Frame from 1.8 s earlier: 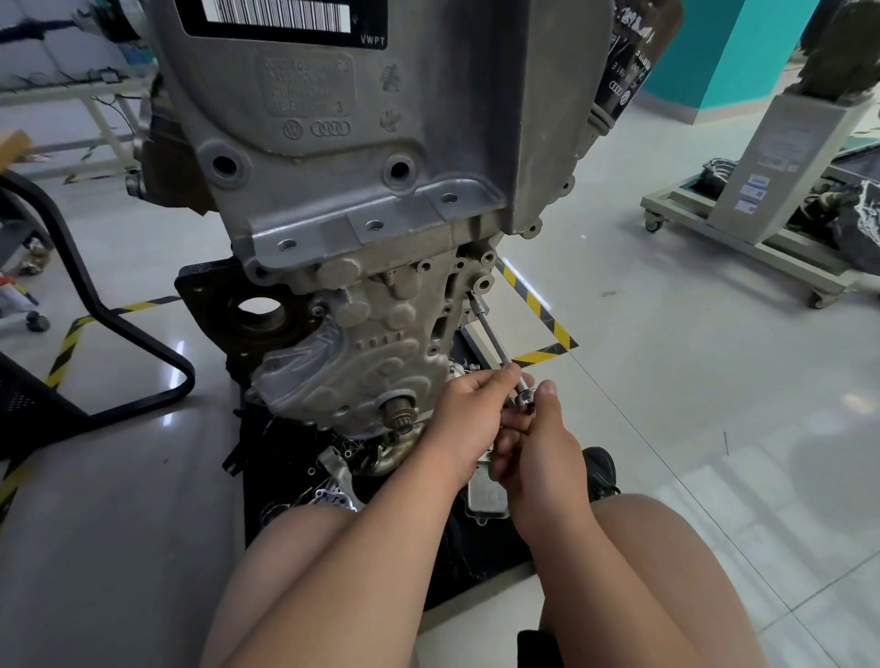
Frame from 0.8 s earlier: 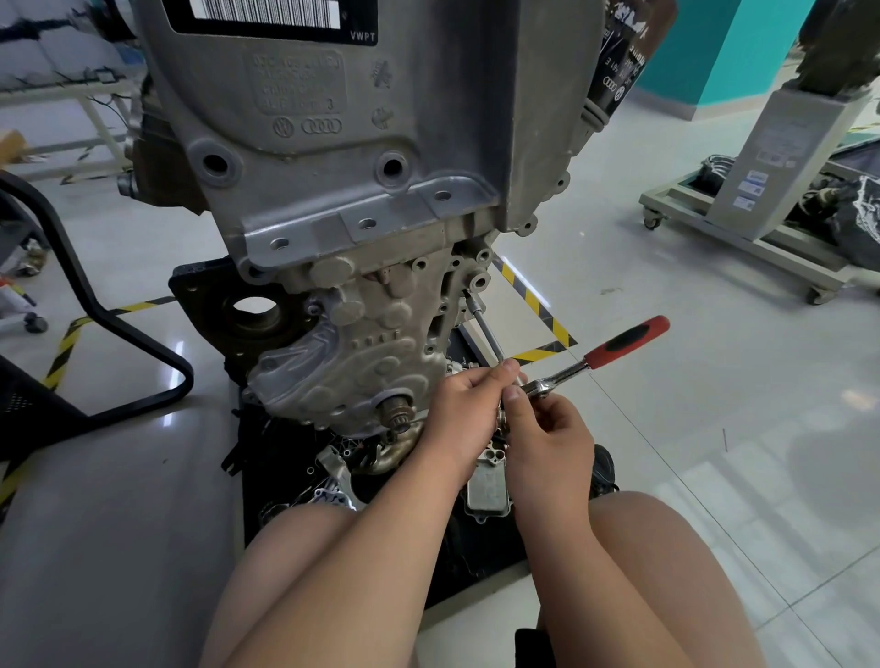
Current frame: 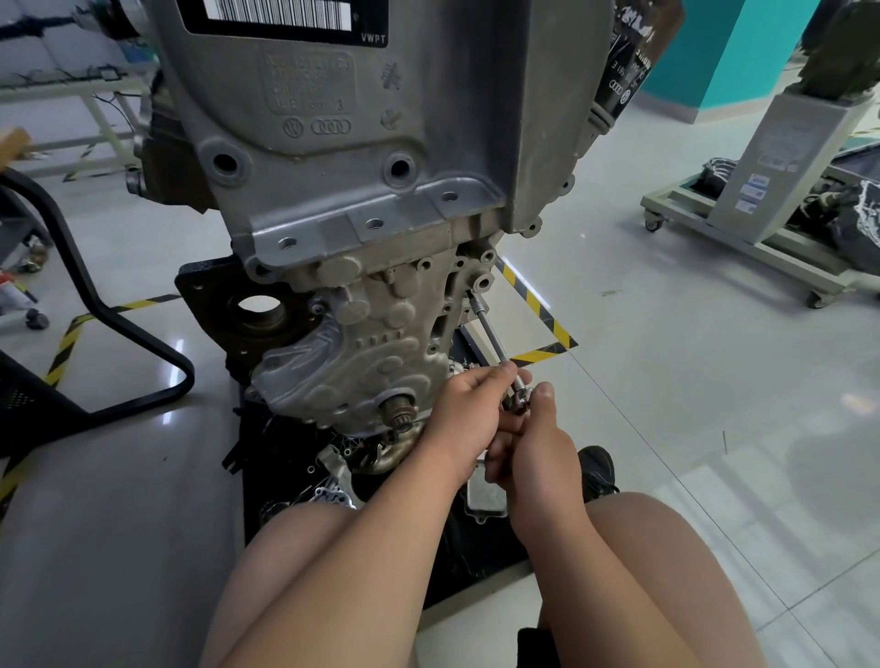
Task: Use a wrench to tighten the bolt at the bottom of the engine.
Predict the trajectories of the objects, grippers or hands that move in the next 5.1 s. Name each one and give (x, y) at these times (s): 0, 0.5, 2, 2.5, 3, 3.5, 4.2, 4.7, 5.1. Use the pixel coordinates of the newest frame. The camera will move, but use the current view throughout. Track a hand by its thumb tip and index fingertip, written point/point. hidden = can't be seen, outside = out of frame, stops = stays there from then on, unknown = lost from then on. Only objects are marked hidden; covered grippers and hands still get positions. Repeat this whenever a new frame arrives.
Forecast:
red-handled ratchet wrench with extension: (520, 394) (519, 394) (519, 398) (519, 392) (537, 391) (518, 392) (540, 392) stops
right hand: (540, 382)/(489, 430) (535, 381)/(491, 409) (536, 385)/(480, 428) (526, 379)/(490, 413) (510, 389)/(513, 414) (532, 378)/(487, 414) (518, 377)/(497, 416) (516, 381)/(507, 401) (558, 370)/(520, 402)

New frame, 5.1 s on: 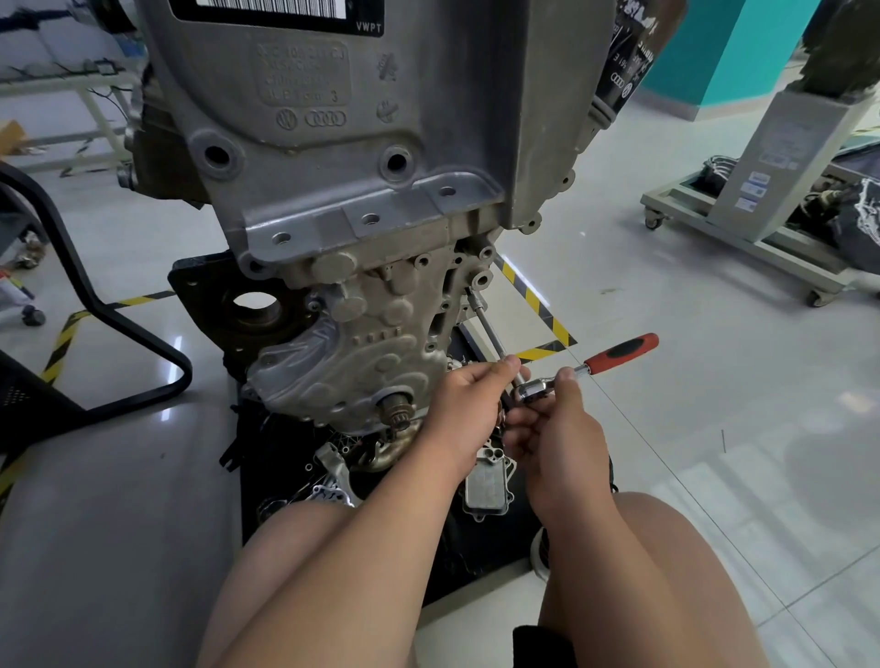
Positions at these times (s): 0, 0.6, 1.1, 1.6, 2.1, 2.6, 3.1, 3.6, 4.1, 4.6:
red-handled ratchet wrench with extension: (535, 390) (534, 388) (533, 389) (556, 373) (584, 394) (566, 428) (545, 462) (529, 466) (535, 465) (734, 309)
left hand: (517, 355)/(537, 378) (519, 352)/(537, 377) (522, 350)/(536, 375) (471, 358)/(488, 354) (456, 372)/(466, 364) (422, 411)/(410, 406) (372, 377)/(414, 402) (376, 376)/(436, 399) (377, 357)/(422, 392) outside/(576, 49)
right hand: (557, 368)/(518, 401) (548, 368)/(518, 398) (543, 373)/(516, 398) (531, 351)/(512, 371) (548, 388)/(533, 389) (540, 409)/(527, 430) (526, 443)/(509, 454) (511, 450)/(493, 458) (518, 443)/(501, 461) (699, 259)/(675, 280)

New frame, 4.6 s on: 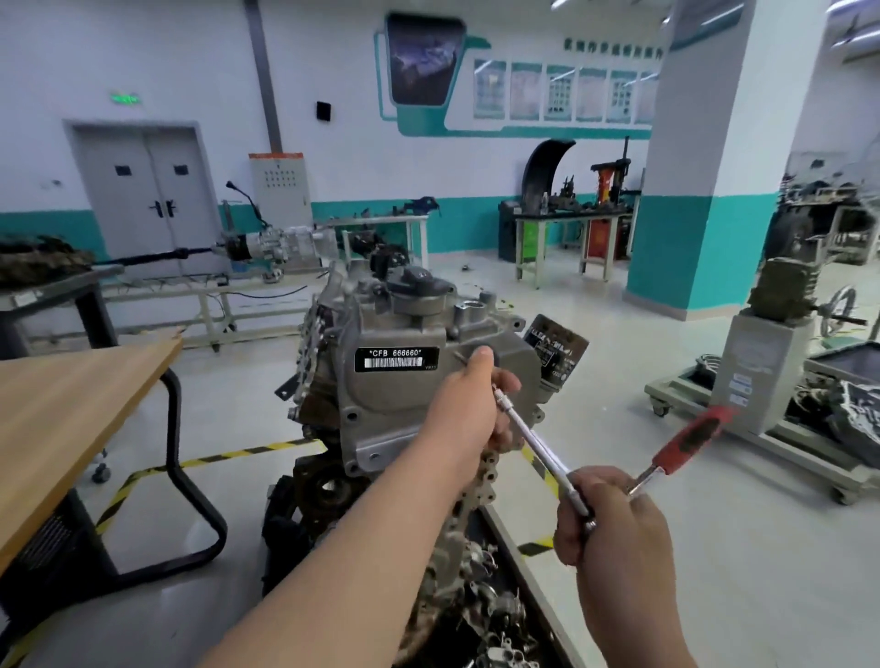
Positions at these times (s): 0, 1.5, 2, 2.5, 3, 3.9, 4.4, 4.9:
red-handled ratchet wrench with extension: (591, 512) (616, 334) (611, 344) (572, 355) (546, 333) (511, 324) (541, 347) (529, 359)
small metal bolt: hidden (480, 301) (484, 309) (478, 301) (465, 295) (455, 287) stops
left hand: (481, 348)/(514, 392) (484, 285)/(512, 291) (485, 294)/(508, 310) (477, 303)/(506, 315) (463, 291)/(501, 293) (463, 287)/(496, 293) (480, 311)/(505, 322) (484, 303)/(500, 327)
right hand: (576, 485)/(560, 497) (582, 323)/(561, 316) (583, 325)/(569, 336) (531, 333)/(519, 340) (514, 313)/(512, 334) (481, 306)/(490, 304) (513, 321)/(502, 336) (517, 333)/(509, 342)

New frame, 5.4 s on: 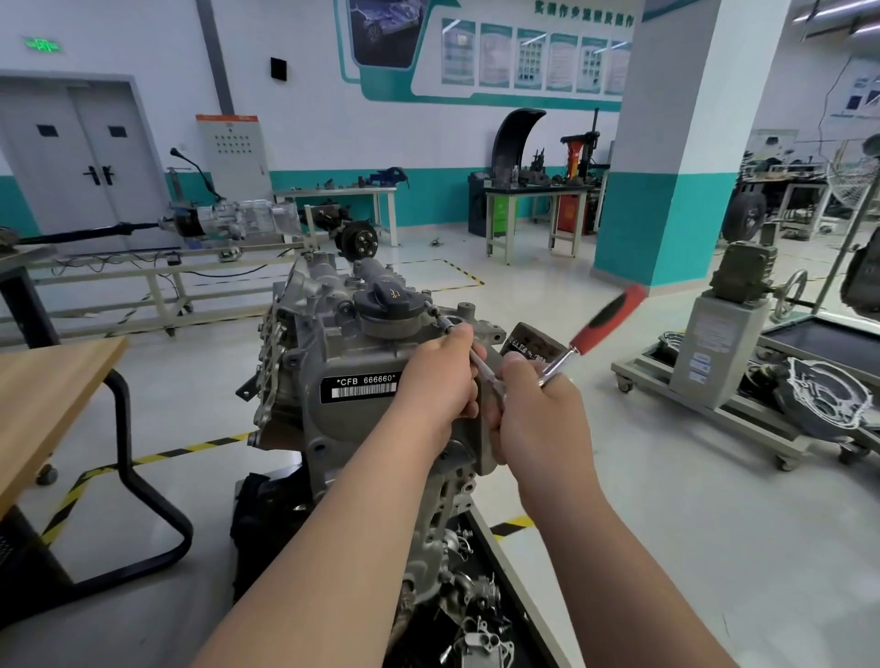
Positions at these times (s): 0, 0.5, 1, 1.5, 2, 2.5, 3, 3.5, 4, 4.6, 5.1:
red-handled ratchet wrench with extension: (542, 377) (524, 367) (517, 401) (533, 387) (526, 381) (513, 398) (510, 400) (534, 366) (513, 397) (528, 381) (510, 380)
left hand: (464, 322)/(481, 357) (464, 324)/(485, 352) (465, 326)/(487, 359) (463, 326)/(486, 360) (465, 327)/(489, 361) (471, 327)/(505, 354) (469, 329)/(496, 367) (472, 326)/(495, 357) stops
right hand: (507, 361)/(498, 395) (491, 349)/(483, 376) (510, 360)/(493, 367) (498, 371)/(503, 380) (493, 370)/(501, 378) (512, 366)/(476, 376) (506, 370)/(481, 405) (508, 351)/(501, 369) (507, 370)/(489, 377) (496, 369)/(492, 387) (510, 342)/(470, 369)

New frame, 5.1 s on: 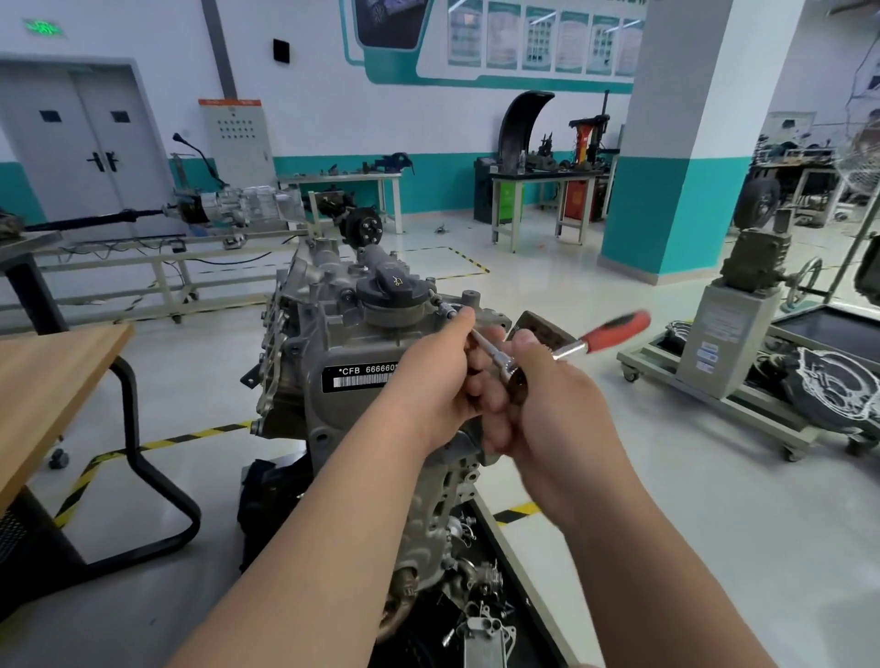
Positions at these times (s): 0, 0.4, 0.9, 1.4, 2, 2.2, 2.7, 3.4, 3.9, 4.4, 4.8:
red-handled ratchet wrench with extension: (516, 370) (529, 383) (528, 366) (553, 364) (509, 399) (523, 386) (537, 354) (511, 399) (504, 392) (512, 357) (502, 388)
left hand: (470, 308)/(495, 347) (474, 302)/(498, 336) (470, 311)/(483, 342) (465, 205)/(447, 235) (439, 296)/(409, 304) (437, 295)/(406, 297) (440, 295)/(408, 295) (434, 287)/(415, 289) (438, 296)/(411, 299) (438, 295)/(409, 291) (437, 286)/(417, 283)
right hand: (515, 332)/(474, 360) (531, 347)/(487, 349) (493, 348)/(489, 360) (526, 345)/(506, 377) (504, 369)/(494, 383) (522, 352)/(502, 373) (505, 338)/(509, 354) (513, 370)/(498, 394) (512, 355)/(476, 374) (473, 342)/(483, 350) (504, 353)/(480, 368)

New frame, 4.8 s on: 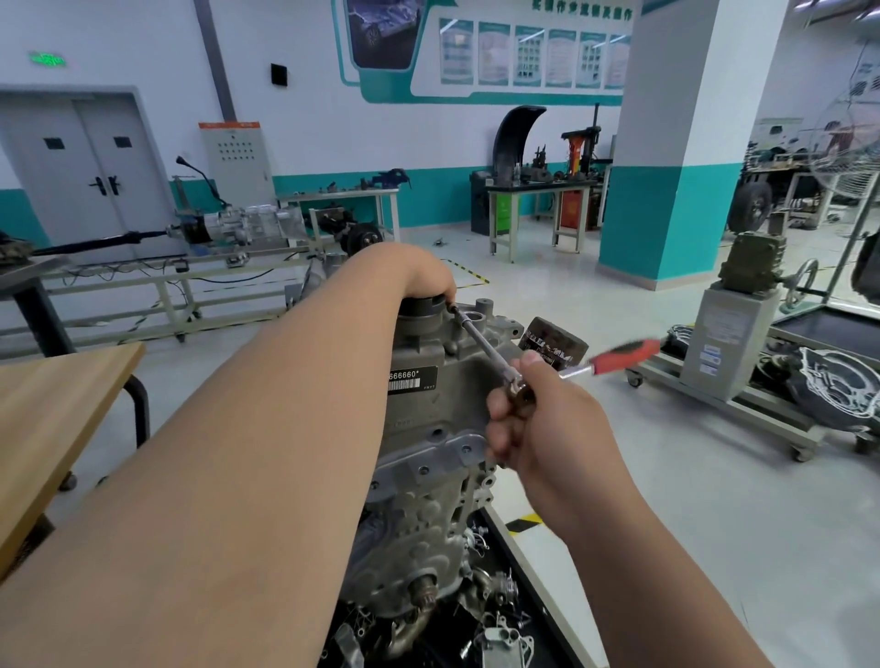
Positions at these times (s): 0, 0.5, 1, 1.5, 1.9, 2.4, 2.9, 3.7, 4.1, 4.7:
red-handled ratchet wrench with extension: (523, 388) (518, 405) (521, 384) (546, 370) (526, 400) (525, 393) (533, 376) (545, 383) (527, 395) (529, 386)
left hand: (452, 294)/(433, 292) (451, 294)/(431, 292) (452, 299)/(429, 307) (453, 297)/(433, 299) (457, 296)/(433, 302) (462, 302)/(433, 294) (462, 300)/(435, 295) (462, 298)/(435, 300) (467, 302)/(437, 295) (467, 305)/(433, 296)
right hand: (523, 354)/(501, 370) (521, 376)/(478, 385) (521, 350)/(492, 376) (520, 351)/(502, 362) (530, 372)/(492, 382) (532, 369)/(480, 388) (527, 342)/(509, 429) (545, 354)/(512, 373) (531, 371)/(479, 384) (522, 352)/(501, 384)

